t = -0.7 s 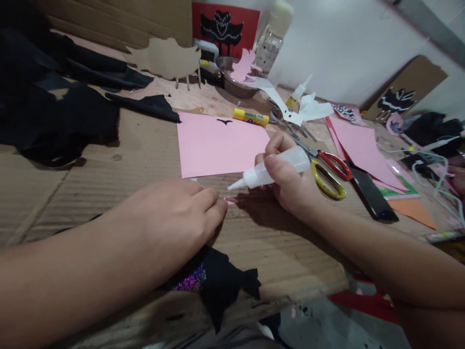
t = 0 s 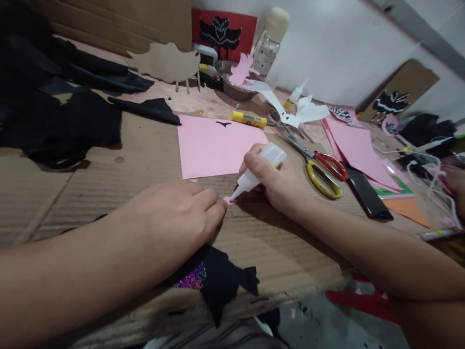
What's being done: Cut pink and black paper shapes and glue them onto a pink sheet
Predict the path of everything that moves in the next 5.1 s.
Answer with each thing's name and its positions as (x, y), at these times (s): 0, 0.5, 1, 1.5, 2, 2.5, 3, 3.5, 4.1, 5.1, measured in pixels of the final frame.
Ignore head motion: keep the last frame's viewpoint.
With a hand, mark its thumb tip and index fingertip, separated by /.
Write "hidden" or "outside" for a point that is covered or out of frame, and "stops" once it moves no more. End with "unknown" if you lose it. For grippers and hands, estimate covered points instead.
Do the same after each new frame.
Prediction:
clear glue bottle with yellow label: (259, 170) (258, 170) (258, 171) (258, 167) (259, 155) (271, 168) (267, 165) (267, 163) (270, 166) (269, 159)
left hand: (202, 217)/(216, 214) (200, 218)/(213, 215) (203, 218)/(217, 213) (205, 218)/(216, 214) (208, 201)/(224, 207) (206, 210)/(222, 213) (210, 213)/(220, 212) (210, 208)/(221, 213) (207, 211)/(223, 211) (223, 214)/(230, 205)
right hand: (241, 148)/(250, 172) (240, 150)/(246, 172) (241, 149)/(246, 173) (245, 147)/(245, 171) (243, 152)/(249, 154) (263, 137)/(247, 169) (246, 147)/(247, 171) (269, 141)/(241, 162) (262, 139)/(253, 166) (254, 154)/(240, 158)

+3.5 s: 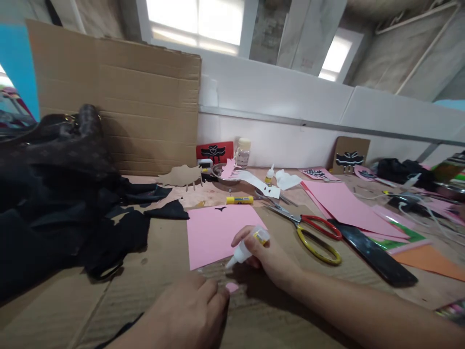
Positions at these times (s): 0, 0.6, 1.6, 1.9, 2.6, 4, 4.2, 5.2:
clear glue bottle with yellow label: (248, 246) (253, 247) (248, 243) (250, 240) (252, 247) (246, 255) (245, 256) (248, 261)
left hand: (213, 299)/(225, 304) (211, 304)/(226, 301) (226, 305)/(232, 292) (211, 305)/(226, 302) (208, 310)/(226, 298) (213, 309)/(218, 307) (212, 310)/(217, 310) (211, 313)/(222, 302)
right hand: (241, 235)/(233, 246) (239, 232)/(244, 246) (233, 246)/(232, 243) (233, 236)/(239, 238) (231, 242)/(235, 254) (226, 247)/(234, 269) (226, 248)/(234, 269) (222, 266)/(235, 273)

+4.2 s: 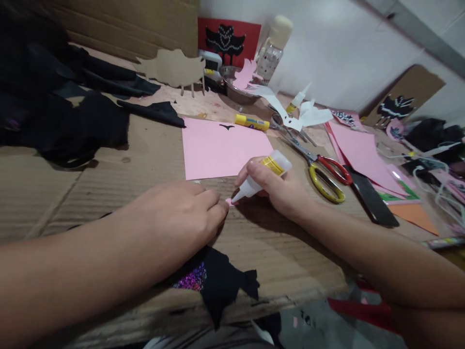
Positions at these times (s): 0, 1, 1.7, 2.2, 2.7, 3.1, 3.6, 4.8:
clear glue bottle with yellow label: (263, 174) (265, 180) (268, 180) stops
left hand: (209, 217)/(214, 217) (208, 218)/(219, 212) (211, 216)/(221, 211) (198, 218)/(216, 215) (198, 215)/(216, 212) (199, 221)/(223, 214) (194, 219)/(222, 210) (202, 218)/(221, 213)
right hand: (243, 158)/(240, 187) (232, 178)/(242, 191) (233, 182)/(242, 194) (231, 184)/(239, 192) (227, 191)/(238, 195) (229, 183)/(242, 193) (231, 191)/(239, 196) (235, 187)/(243, 195)

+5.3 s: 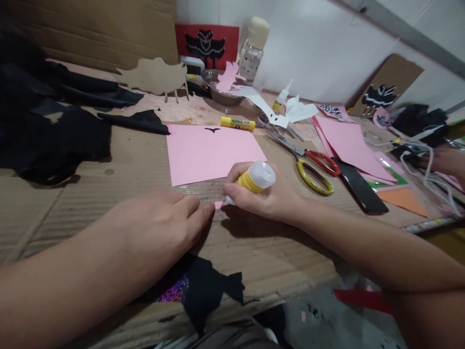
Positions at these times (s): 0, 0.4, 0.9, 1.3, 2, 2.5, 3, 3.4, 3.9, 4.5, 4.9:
clear glue bottle with yellow label: (251, 181) (251, 179) (252, 179) (250, 182) (245, 185) (247, 183) (249, 181) (250, 180) (260, 175) (249, 180) (250, 180)
left hand: (189, 221)/(210, 214) (188, 223)/(209, 215) (189, 223)/(209, 215) (180, 226)/(205, 219) (179, 241)/(215, 217) (182, 238)/(218, 215) (180, 238)/(217, 215) (182, 235)/(219, 212) (173, 241)/(217, 214) (178, 238)/(220, 214) (178, 236)/(220, 213)
right hand: (217, 192)/(228, 198) (215, 189)/(227, 195) (217, 186)/(230, 196) (212, 195)/(223, 196) (199, 206)/(216, 196) (204, 199)/(218, 197) (210, 191)/(221, 194) (210, 190)/(223, 195) (222, 179)/(233, 190) (214, 189)/(225, 195) (215, 188)/(228, 197)

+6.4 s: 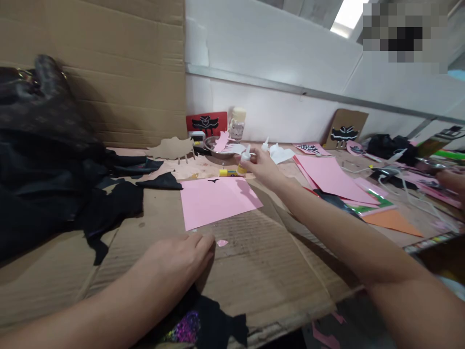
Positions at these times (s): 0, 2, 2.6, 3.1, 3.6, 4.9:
clear glue bottle with yellow label: (243, 163) (216, 162) stops
metal tweezers: hidden hidden hidden (276, 172) (239, 224) (238, 234)
right hand: (238, 161)/(242, 155) (286, 171)/(283, 168) unknown

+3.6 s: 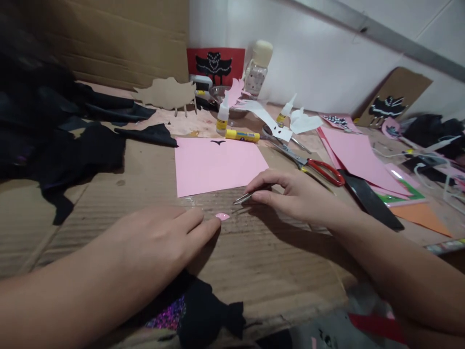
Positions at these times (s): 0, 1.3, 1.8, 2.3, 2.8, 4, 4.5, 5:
metal tweezers: (246, 198) (243, 208) (241, 209) (241, 209) (241, 211) (244, 218) (243, 217) (238, 216)
left hand: (178, 236)/(220, 227) (181, 236)/(218, 226) (183, 232)/(220, 224) (185, 231)/(221, 222) (185, 233)/(217, 222) (195, 231)/(212, 224) (195, 230)/(214, 221) (194, 231)/(214, 220)
right hand: (251, 194)/(245, 198) (242, 202)/(243, 210) (239, 204)/(241, 211) (240, 202)/(242, 209) (240, 203)/(241, 213) (241, 226)/(236, 214) (242, 222)/(237, 218) (244, 222)/(243, 219)

